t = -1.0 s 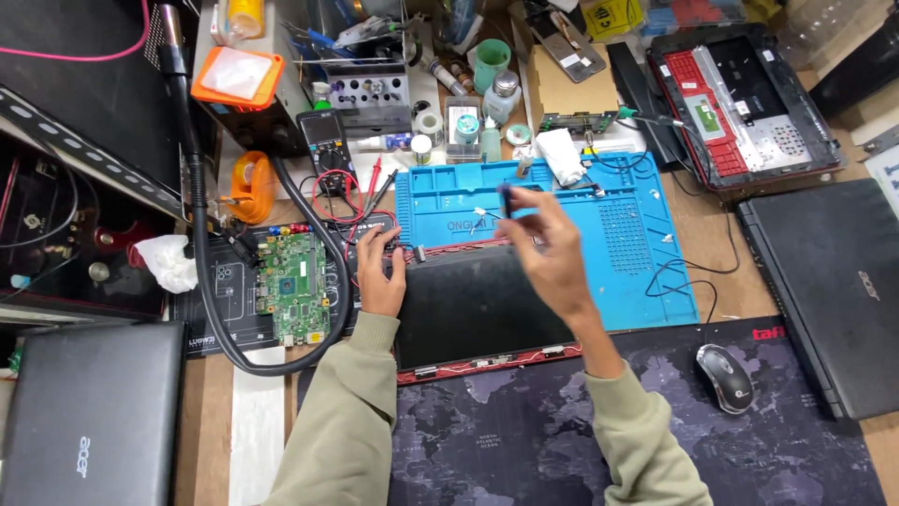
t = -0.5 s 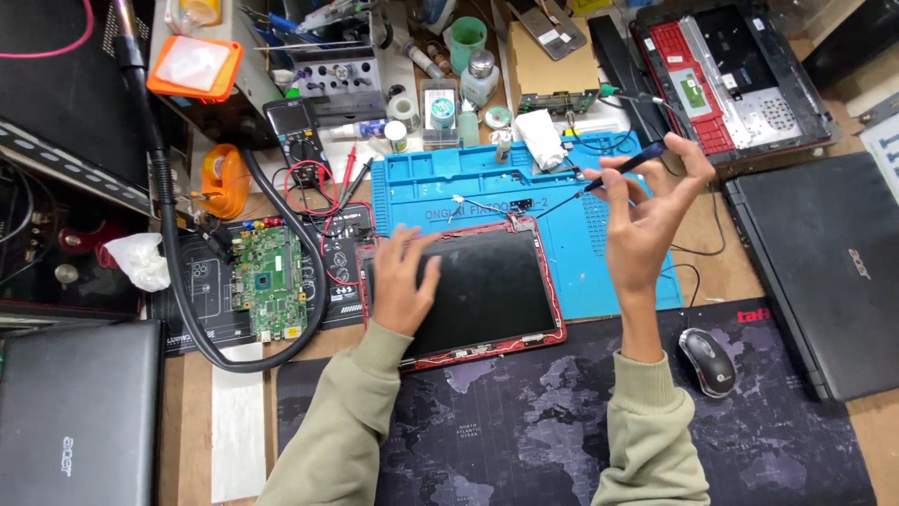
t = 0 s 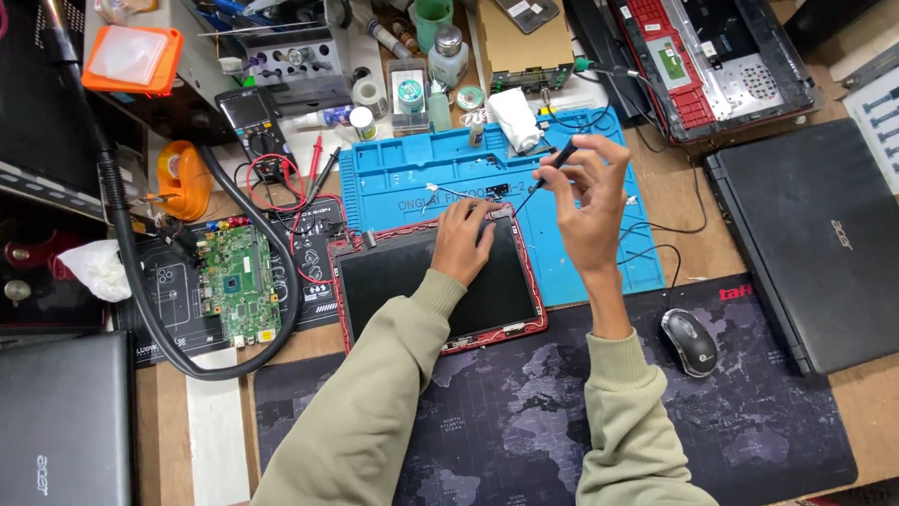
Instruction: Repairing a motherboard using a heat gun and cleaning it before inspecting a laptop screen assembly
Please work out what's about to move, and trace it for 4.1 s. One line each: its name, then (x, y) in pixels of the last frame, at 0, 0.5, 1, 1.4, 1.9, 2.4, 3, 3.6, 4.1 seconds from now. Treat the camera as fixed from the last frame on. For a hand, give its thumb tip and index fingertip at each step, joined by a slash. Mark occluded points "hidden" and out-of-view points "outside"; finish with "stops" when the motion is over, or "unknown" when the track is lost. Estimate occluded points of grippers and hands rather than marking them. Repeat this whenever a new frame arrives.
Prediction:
black precision screwdriver: (544, 179) (540, 175) (527, 167) (528, 160) (520, 167) (517, 168) (515, 173) (511, 173) (512, 166)
right hand: (547, 164)/(580, 137) (544, 162)/(575, 137) (523, 141)/(548, 128) (533, 140)/(546, 127) (525, 146)/(539, 133) (518, 150)/(537, 134) (514, 156)/(533, 136) (510, 161)/(524, 136) (514, 153)/(536, 130)

